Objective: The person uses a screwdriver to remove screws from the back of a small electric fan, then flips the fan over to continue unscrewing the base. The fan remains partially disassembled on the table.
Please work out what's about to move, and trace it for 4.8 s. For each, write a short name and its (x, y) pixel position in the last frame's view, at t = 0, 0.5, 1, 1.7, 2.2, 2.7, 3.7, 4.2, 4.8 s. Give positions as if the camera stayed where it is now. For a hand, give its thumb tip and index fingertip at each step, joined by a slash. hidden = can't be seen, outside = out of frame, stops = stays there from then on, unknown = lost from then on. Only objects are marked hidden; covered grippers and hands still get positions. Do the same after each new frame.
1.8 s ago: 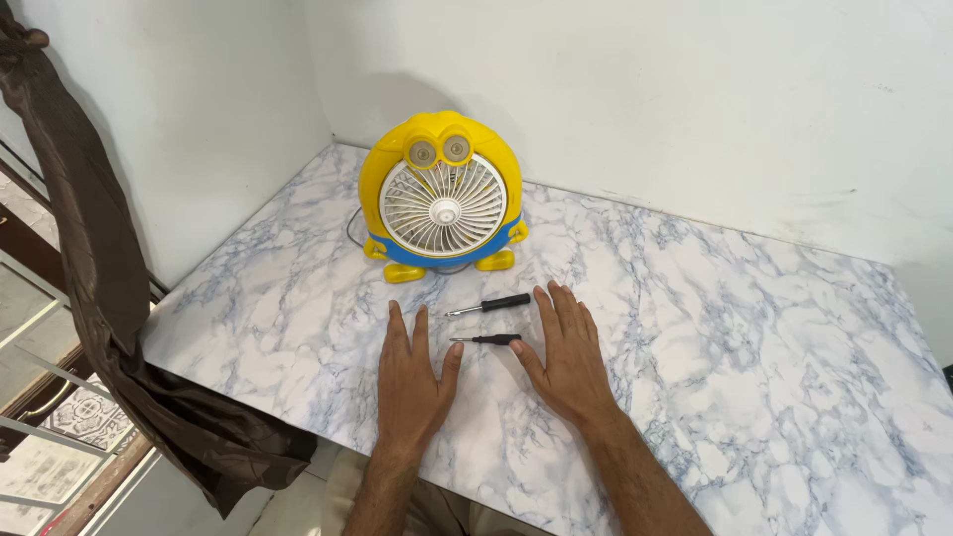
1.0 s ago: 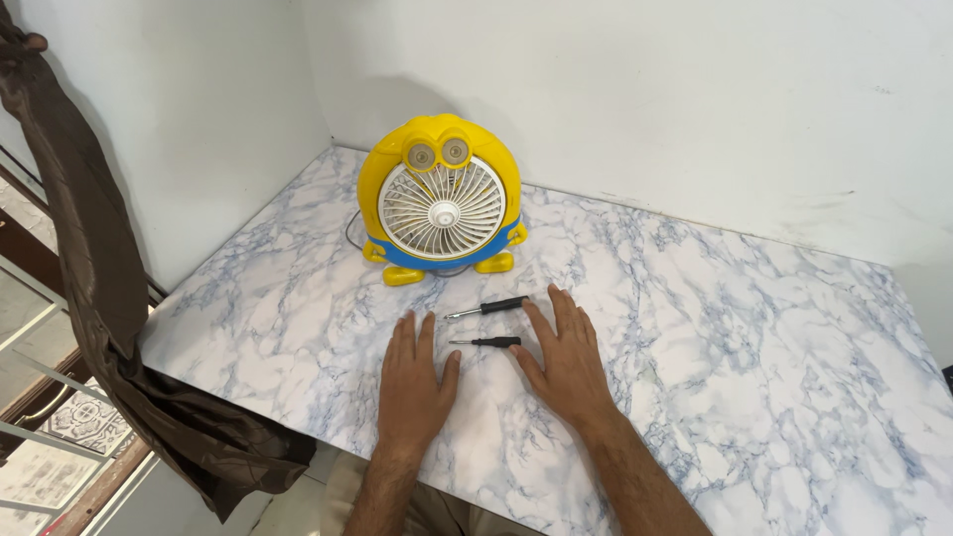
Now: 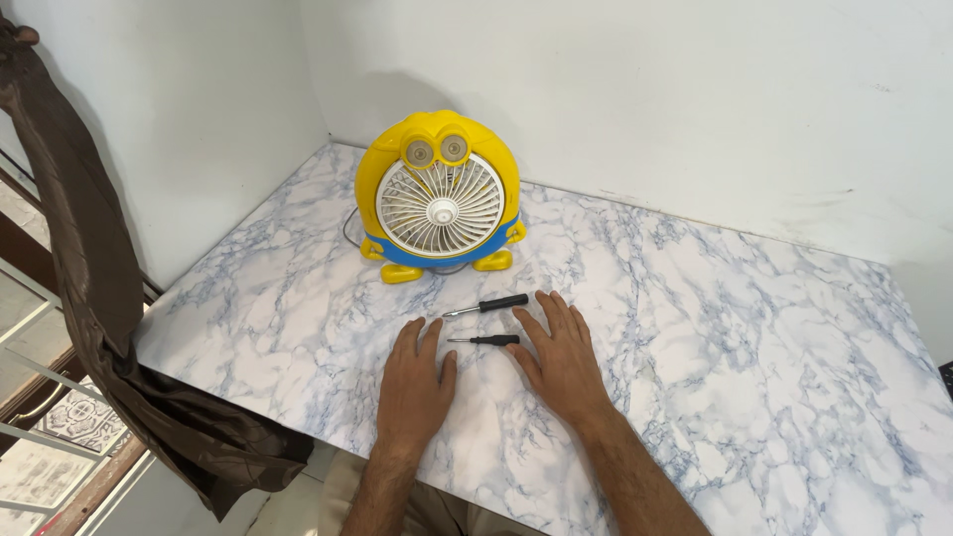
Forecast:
small black screwdriver: (488, 339) (488, 339) (490, 339) (504, 319) (498, 310) (495, 329) stops
large black screwdriver: (488, 305) (488, 305) (488, 305) (488, 305) (488, 305) (488, 305) (489, 300) (498, 273) (493, 268)
left hand: (452, 355)/(435, 322) (452, 354)/(437, 323) (458, 352)/(450, 346) (479, 308)/(476, 291) (489, 303)/(489, 281) (462, 313)/(463, 304) (467, 341)/(474, 331) (458, 304)/(454, 295) (443, 295)/(448, 293)
right hand: (511, 349)/(519, 309) (510, 350)/(517, 314) (514, 345)/(515, 327) (514, 344)/(524, 330) (512, 336)/(497, 332) (511, 342)/(518, 326) (518, 308)/(509, 284) (528, 287)/(527, 276) (517, 281)/(516, 263)

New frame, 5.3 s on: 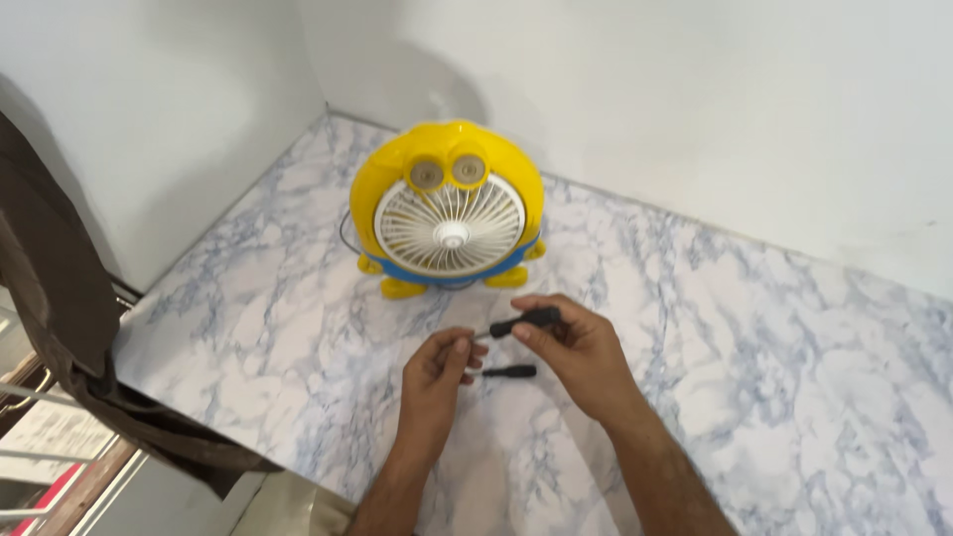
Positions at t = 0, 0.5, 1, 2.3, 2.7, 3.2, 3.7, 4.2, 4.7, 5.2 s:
yellow and white cartoon desk fan: (448, 216) (448, 216) (448, 216) (448, 216) (452, 219) (457, 230) (471, 277) (466, 290) (456, 298) (457, 295)
large black screwdriver: (505, 326) (507, 340) (504, 344) (571, 247) (558, 209) (571, 232) (587, 275) (579, 292) (549, 299) (520, 355)
left hand: (462, 345)/(472, 338) (461, 330)/(462, 314) (459, 327)/(463, 317) (420, 242)/(354, 204) (386, 205)/(350, 187) (377, 243)/(362, 224) (391, 299)/(381, 277) (386, 320)/(367, 278) (379, 322)/(375, 297) (376, 310)/(379, 286)
right hand: (521, 333)/(515, 307) (524, 344)/(512, 336) (514, 349)/(507, 340) (556, 261)/(554, 247) (547, 213)/(548, 195) (561, 236)/(548, 221) (584, 276)/(561, 264) (571, 303)/(557, 293) (546, 318)/(553, 298) (504, 395)/(527, 359)

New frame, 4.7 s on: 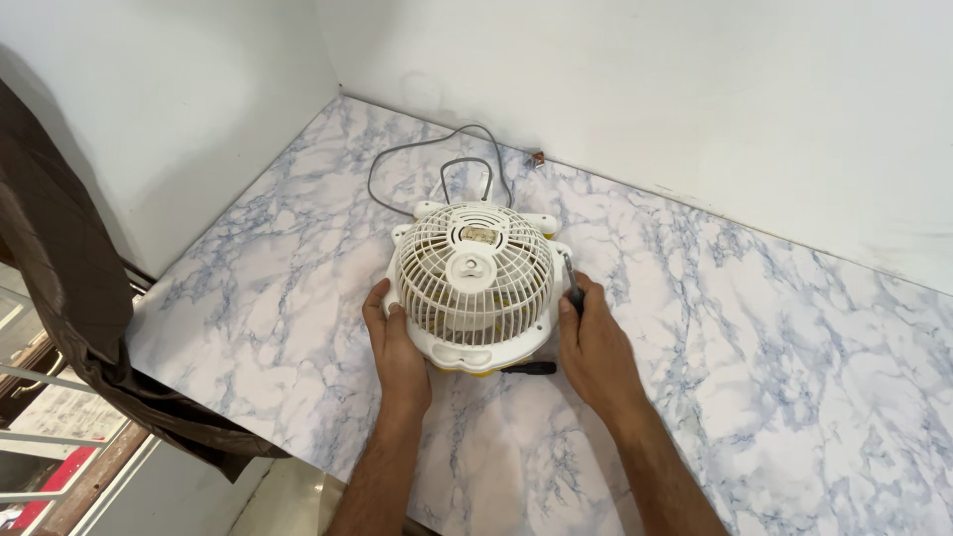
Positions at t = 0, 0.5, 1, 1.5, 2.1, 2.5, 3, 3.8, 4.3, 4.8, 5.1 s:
small black screwdriver: (521, 368) (518, 371) (584, 332) (584, 323) (585, 307) stops
large black screwdriver: (575, 292) (542, 349) (601, 314) (599, 304) (580, 306) (585, 307) (584, 330) (562, 296) (560, 301) (551, 307) (541, 322)
left hand: (394, 306)/(390, 279) (391, 293)/(393, 268) (389, 282)/(391, 264) (449, 242)/(414, 210) (461, 296)/(426, 249) (465, 308)/(486, 279) (468, 310)/(489, 294) (512, 324)/(496, 302) (506, 326)/(491, 304) (493, 329)/(487, 304) (491, 330)/(488, 303)
right hand: (567, 307)/(575, 286) (521, 384)/(545, 348) (599, 337)/(611, 329) (573, 319)/(590, 322) (546, 326)/(565, 323) (552, 320)/(564, 318) (595, 341)/(579, 321) (561, 308)/(573, 277) (561, 312)/(570, 284) (546, 328)/(549, 290) (528, 340)/(536, 307)

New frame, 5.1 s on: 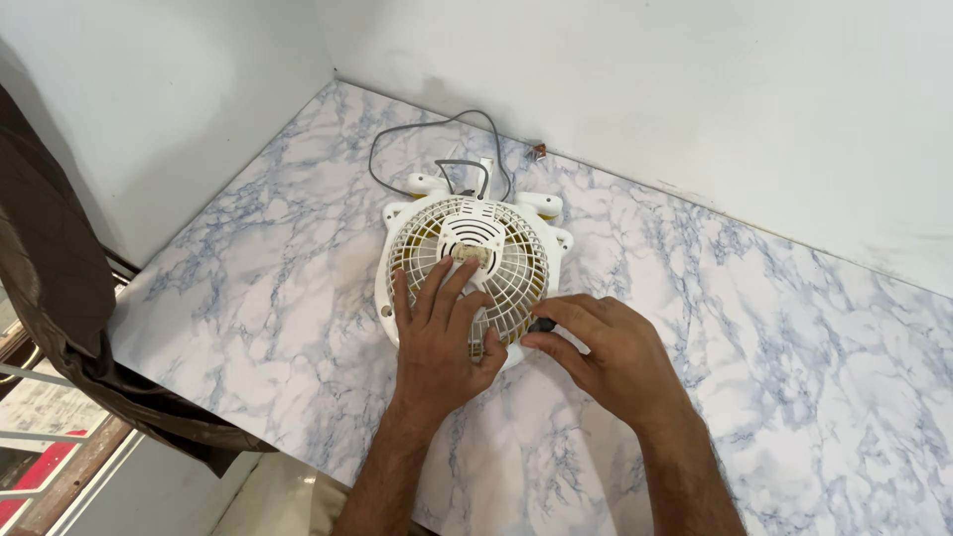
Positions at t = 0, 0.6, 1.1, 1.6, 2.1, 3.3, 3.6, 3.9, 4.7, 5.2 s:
yellow and white cartoon desk fan: (468, 277) (469, 277) (464, 274) (466, 275) (470, 274) (476, 272) (479, 271) (477, 271) (467, 268) (459, 259)
large black screwdriver: (542, 325) (572, 306) (598, 262) (590, 275) (589, 280) (614, 285) (611, 283) (600, 297) (554, 330) (593, 299)
left hand: (488, 330)/(486, 302) (495, 328)/(493, 301) (510, 323)/(499, 290) (507, 326)/(501, 295) (498, 329)/(498, 295) (436, 312)/(469, 271) (428, 297)/(460, 256) (529, 339)/(466, 258) (475, 320)/(511, 287) (486, 327)/(531, 295)
right hand: (528, 343)/(537, 309) (579, 311)/(575, 282) (604, 290)/(612, 270) (598, 299)/(593, 288) (587, 318)/(594, 310) (603, 289)/(610, 287) (605, 294)/(608, 292) (590, 313)/(588, 295) (556, 339)/(552, 313) (628, 301)/(609, 268)

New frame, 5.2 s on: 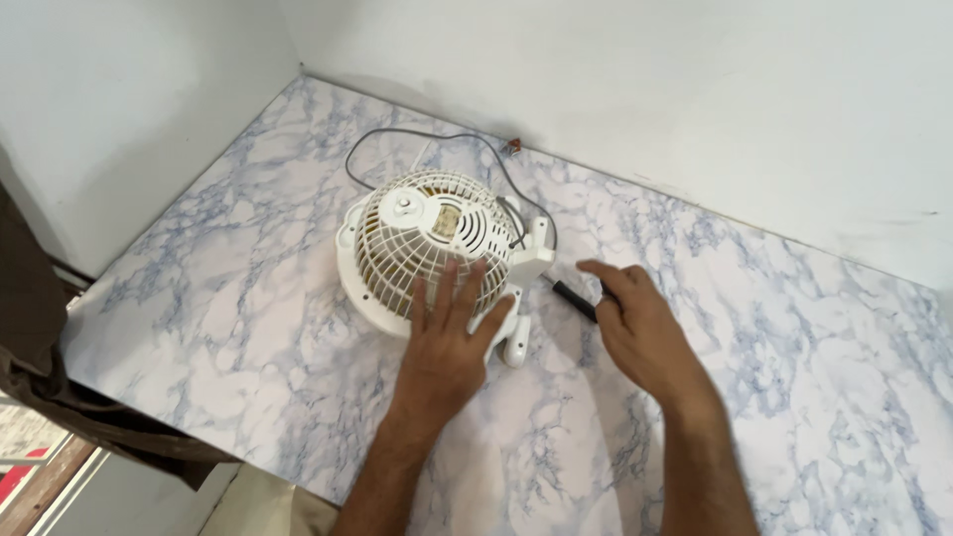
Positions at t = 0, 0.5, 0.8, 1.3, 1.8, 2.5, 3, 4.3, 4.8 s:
large black screwdriver: (567, 295) (567, 297) (592, 303) (644, 277) (688, 261) (692, 245) (701, 242) (691, 239) (691, 239)
left hand: (461, 326)/(505, 293) (556, 320)/(558, 260) (584, 323)/(578, 265) (633, 299)/(642, 248) (660, 282)/(685, 235) (658, 268)/(681, 223) (659, 269)/(684, 229) (528, 354)/(512, 323) (522, 357)/(512, 329)
right hand: (601, 296)/(582, 263) (574, 315)/(583, 299) (601, 323)/(603, 315) (650, 297)/(655, 288) (688, 278)/(692, 272) (706, 259)/(701, 247) (706, 250)/(729, 227) (538, 324)/(539, 301) (529, 340)/(534, 317)

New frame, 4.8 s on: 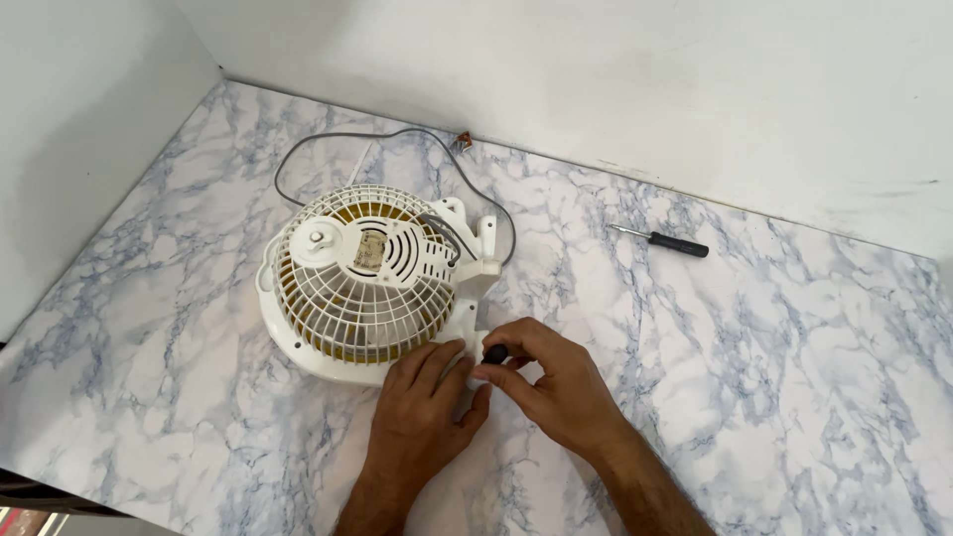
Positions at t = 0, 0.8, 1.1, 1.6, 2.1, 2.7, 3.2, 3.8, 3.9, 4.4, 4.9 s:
right hand: (482, 374)/(489, 344) (487, 377)/(483, 354) (491, 376)/(472, 336) (488, 381)/(473, 351) (482, 379)/(496, 335) (533, 387)/(489, 369) (486, 382)/(505, 364) (497, 392)/(473, 353) (487, 395)/(479, 344) (495, 379)/(468, 354) (493, 373)/(472, 353)

